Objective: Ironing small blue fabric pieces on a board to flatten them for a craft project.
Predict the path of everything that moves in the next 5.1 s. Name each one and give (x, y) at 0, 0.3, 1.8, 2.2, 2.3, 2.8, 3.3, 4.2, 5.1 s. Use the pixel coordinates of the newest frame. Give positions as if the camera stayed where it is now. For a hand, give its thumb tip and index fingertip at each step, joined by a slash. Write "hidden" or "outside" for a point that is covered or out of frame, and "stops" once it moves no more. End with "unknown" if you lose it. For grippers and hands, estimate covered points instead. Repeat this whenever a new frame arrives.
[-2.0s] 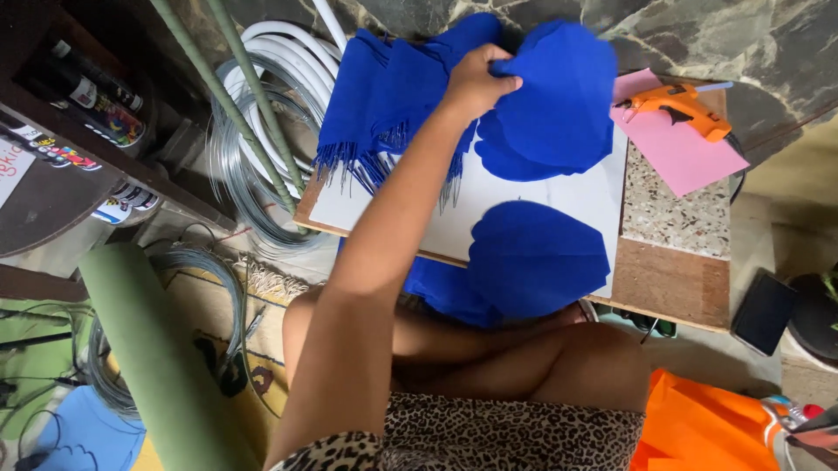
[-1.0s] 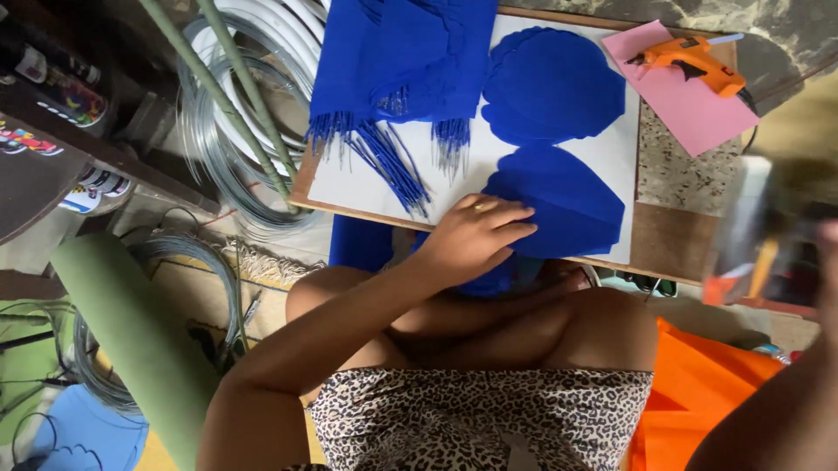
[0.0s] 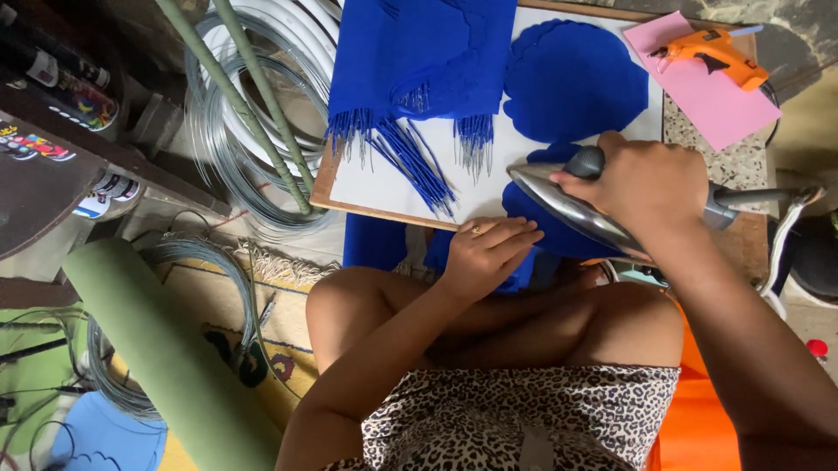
clothes iron: (613, 205) (610, 203) hidden hidden hidden (792, 252) (600, 210) (603, 231) (833, 124)
small blue fabric petal: (553, 213) (553, 212) (594, 141) outside (644, 0) (575, 84) stops
small blue fabric petal: hidden hidden (602, 209) (602, 209) (602, 209) (602, 209) (555, 181) (555, 186) (608, 215)
left hand: (529, 240)/(537, 232) (529, 243)/(536, 234) (564, 127)/(561, 128) (644, 0)/outside (614, 50)/(606, 48) (546, 120)/(562, 113) (567, 116)/(591, 133) (561, 143)/(578, 157) (563, 262)/(611, 221)

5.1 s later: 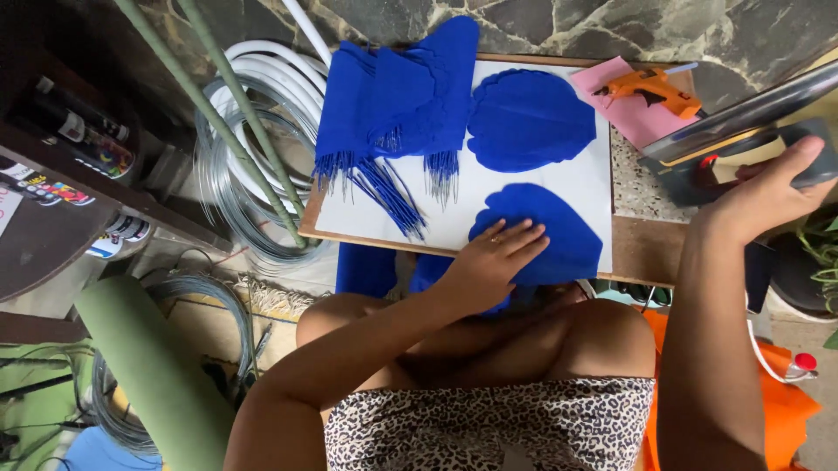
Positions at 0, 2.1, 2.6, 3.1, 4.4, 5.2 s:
clothes iron: (733, 147) hidden (640, 180) (640, 180) (701, 153) (702, 151)
small blue fabric petal: (540, 234) (342, 279) (340, 277) (357, 275) stops
left hand: (511, 280)/(545, 239) (335, 280)/(322, 283) (341, 272)/(325, 268) (334, 263)/(321, 265) (335, 292)/(332, 289) (332, 294)/(332, 293)

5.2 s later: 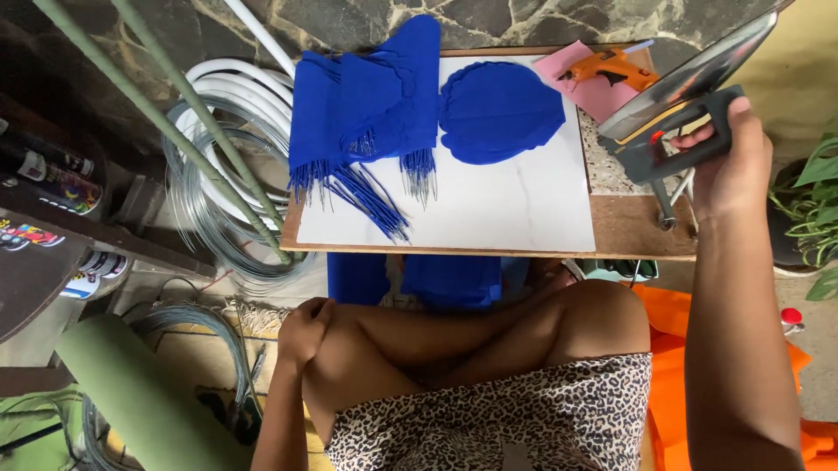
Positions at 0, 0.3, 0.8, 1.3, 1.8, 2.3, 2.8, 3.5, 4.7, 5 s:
clothes iron: (681, 115) (676, 112) (621, 148) stops
stack of large blue fabric petals: (371, 94) (371, 94) (371, 94) (366, 106) (376, 105) (322, 108) (323, 99) (335, 102) (369, 71) (369, 108)
bundle of blue wire stems: (361, 141) (361, 141) (361, 141) (361, 141) (361, 141) (361, 141) (361, 141) (362, 117) (431, 45) (415, 123)
left hand: (330, 306)/(329, 305) (331, 304)/(330, 304) (308, 303)/(309, 298) (357, 146)/(328, 106) (350, 116)/(335, 87) (304, 120)/(287, 111) (304, 118)/(291, 100) (317, 105)/(318, 117) (271, 88)/(298, 77) (247, 137)/(268, 121)
right hand: (749, 106)/(713, 111) (749, 106)/(717, 110) (695, 202)/(711, 197) (505, 308)/(506, 305) (495, 316)/(495, 308) (495, 317)/(493, 307) (489, 320)/(487, 311) (343, 103)/(372, 85) (398, 21)/(407, 37) (396, 90)/(399, 106)

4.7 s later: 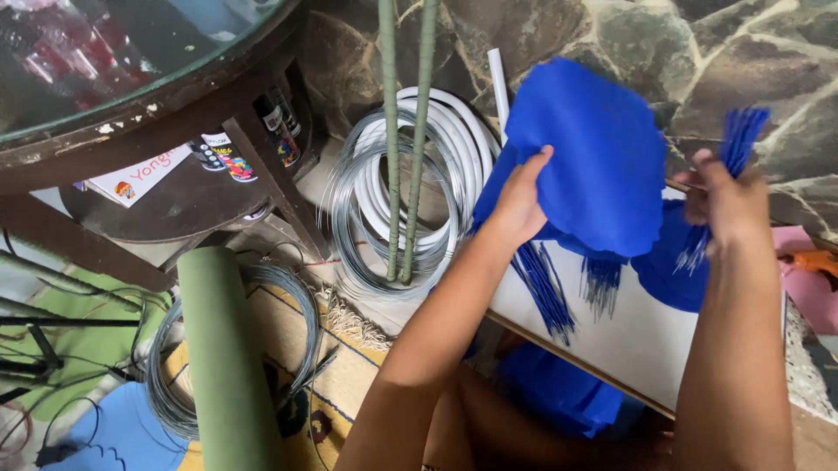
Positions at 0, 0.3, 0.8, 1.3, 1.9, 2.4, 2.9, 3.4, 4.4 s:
stack of large blue fabric petals: (587, 154) (584, 198) (615, 269) (673, 341) (674, 324) (751, 459) (745, 470) (688, 374) (603, 361)
bundle of blue wire stems: (720, 187) (691, 264) (818, 367) outside outside outside outside outside (826, 409)
left hand: (545, 152)/(564, 150) (511, 189)/(531, 182) (497, 261)/(511, 234) (528, 328)/(537, 302) (533, 346)/(531, 324) outside/(612, 465) outside/(606, 464) (555, 373)/(549, 362) (538, 376)/(532, 343)
right hand: (702, 153)/(695, 166) (706, 231)/(682, 238) (713, 356)/(750, 373) (791, 427)/outside (795, 415)/(833, 432) outside outside (806, 432)/outside (728, 385)/(763, 362)

